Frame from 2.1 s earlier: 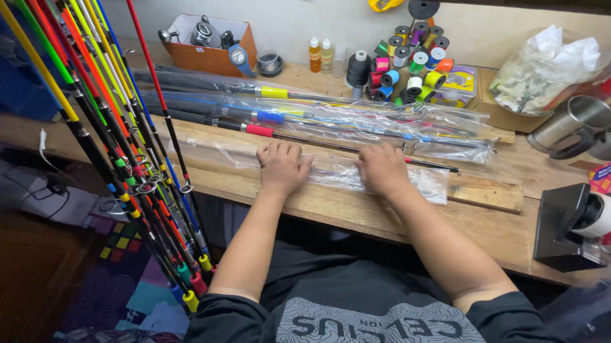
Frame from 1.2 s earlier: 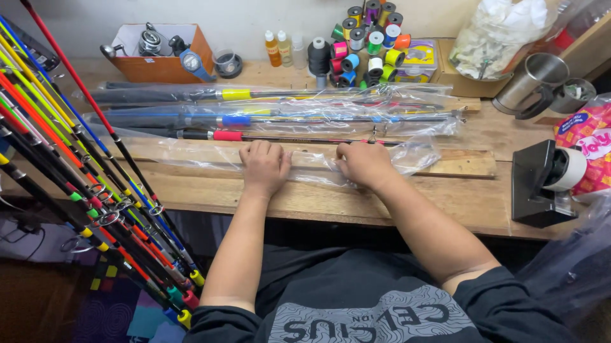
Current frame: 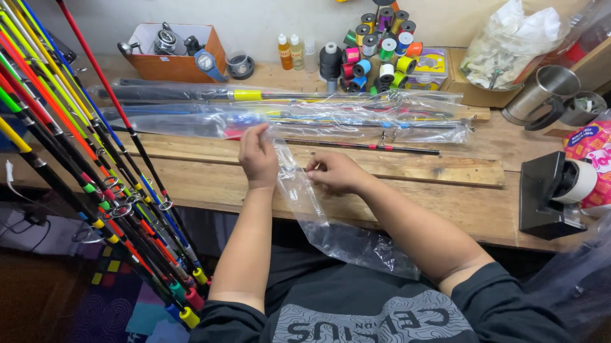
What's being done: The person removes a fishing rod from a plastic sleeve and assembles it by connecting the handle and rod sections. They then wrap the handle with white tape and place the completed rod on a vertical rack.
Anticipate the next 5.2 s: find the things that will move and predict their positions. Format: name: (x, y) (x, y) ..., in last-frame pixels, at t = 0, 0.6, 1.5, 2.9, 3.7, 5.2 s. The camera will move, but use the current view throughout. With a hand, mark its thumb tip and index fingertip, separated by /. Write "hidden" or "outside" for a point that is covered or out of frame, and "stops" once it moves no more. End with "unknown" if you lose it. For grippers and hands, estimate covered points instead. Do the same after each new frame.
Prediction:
empty clear plastic sleeve: (290, 171) (322, 165) (298, 165) (290, 173) (300, 181) (310, 215)
left hand: (262, 137)/(268, 126) (313, 149)/(321, 138) (262, 170)/(277, 175) (257, 188)/(255, 172) (316, 144)/(310, 146) (309, 156)/(306, 159)
right hand: (310, 176)/(308, 174) (324, 119)/(322, 122) (330, 122)/(330, 123) (319, 149)/(325, 145) (320, 163)/(316, 148) (322, 142)/(322, 144)

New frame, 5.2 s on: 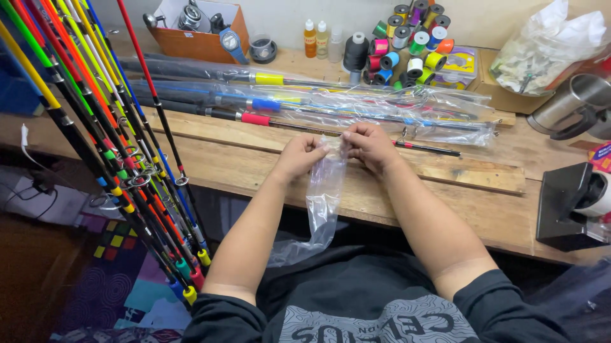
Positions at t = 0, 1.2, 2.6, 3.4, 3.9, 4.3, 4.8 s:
empty clear plastic sleeve: (324, 205) (318, 203) (302, 202) (300, 200) (303, 203) (308, 204) (323, 201)
fishing rod with black handle and red grip: (295, 127) (295, 127) (309, 114) (399, 130) (443, 137) (461, 140) (482, 142)
left hand: (328, 147)/(324, 149) (324, 146)/(323, 149) (299, 133)/(301, 137) (287, 132)/(294, 131) (282, 123)/(294, 121) (301, 126)/(307, 125) (323, 130)/(328, 129)
right hand: (342, 133)/(343, 136) (339, 137)/(339, 141) (343, 121)/(350, 118) (440, 134)/(448, 133) (457, 143)/(476, 136) (480, 143)/(498, 141) (400, 149)/(413, 133)

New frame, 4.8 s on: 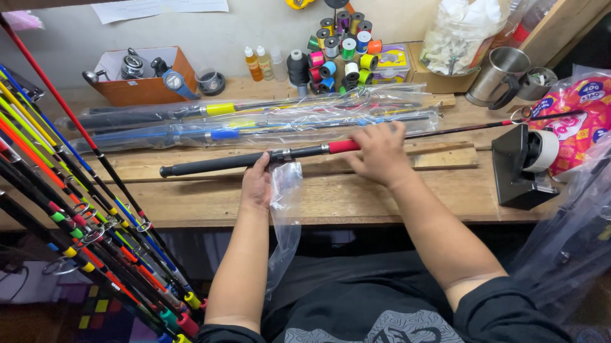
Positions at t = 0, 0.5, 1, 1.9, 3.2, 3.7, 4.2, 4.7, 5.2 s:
fishing rod with black handle and red grip: (387, 139) (394, 137) (413, 137) (413, 141) (407, 141) stops
left hand: (270, 154)/(275, 152) (278, 166)/(274, 164) (264, 165)/(267, 152) (276, 168)/(275, 154) (249, 157)/(257, 153) (271, 159)/(268, 155) (279, 161)/(275, 154) (277, 161)/(275, 151) (277, 164)/(277, 161)
right hand: (345, 156)/(352, 140) (322, 154)/(316, 141) (345, 154)/(341, 142) (299, 164)/(285, 139) (297, 164)/(282, 154) (299, 165)/(285, 148) (294, 168)/(282, 147) (297, 160)/(291, 150) (297, 159)/(292, 147)

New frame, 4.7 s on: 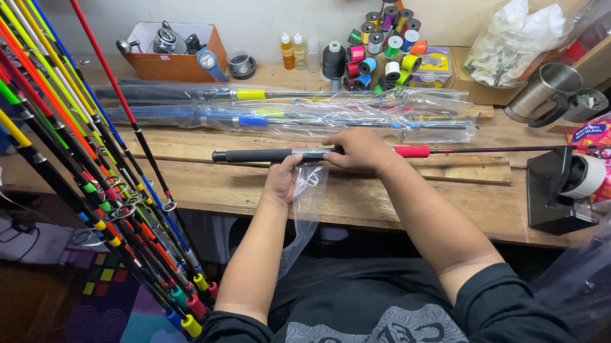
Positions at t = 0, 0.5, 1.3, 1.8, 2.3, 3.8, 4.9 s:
empty clear plastic sleeve: (306, 213) (304, 209) (297, 209) (296, 207) (298, 207) (289, 207) (286, 204)
fishing rod with black handle and red grip: (444, 151) (444, 147) (438, 145) (435, 146) (435, 147) (429, 149) (424, 143)
left hand: (308, 153)/(306, 142) (305, 155)/(305, 153) (304, 164)/(305, 162) (297, 161)/(302, 158) (299, 156)/(302, 158) (292, 151)/(296, 155) (301, 163)/(305, 159)
right hand: (327, 154)/(321, 143) (327, 153)/(323, 141) (321, 151)/(321, 136) (319, 151)/(318, 138) (322, 152)/(324, 148) (335, 157)/(338, 144) (341, 155)/(343, 141)

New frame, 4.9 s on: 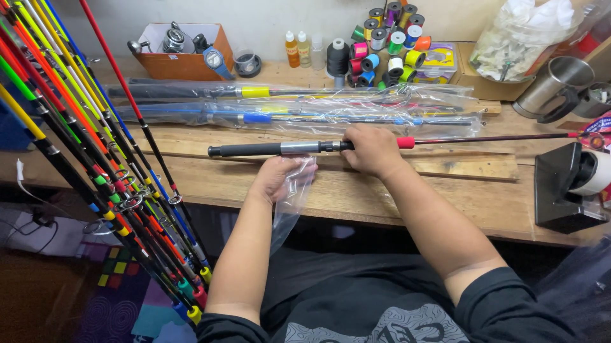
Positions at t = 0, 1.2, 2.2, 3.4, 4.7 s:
left hand: (305, 161)/(309, 157) (298, 161)/(305, 159) (305, 170)/(307, 166) (279, 149)/(281, 154) (291, 154)/(287, 161)

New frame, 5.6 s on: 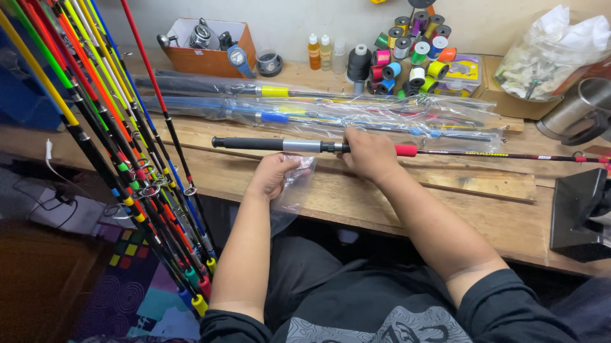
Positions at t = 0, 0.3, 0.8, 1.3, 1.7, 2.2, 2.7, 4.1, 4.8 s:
left hand: (305, 160)/(300, 163) (307, 163)/(304, 160) (307, 163)/(306, 161) (306, 162)/(303, 164) (305, 161)/(303, 162) (294, 149)/(300, 157) (304, 160)/(299, 160) stops

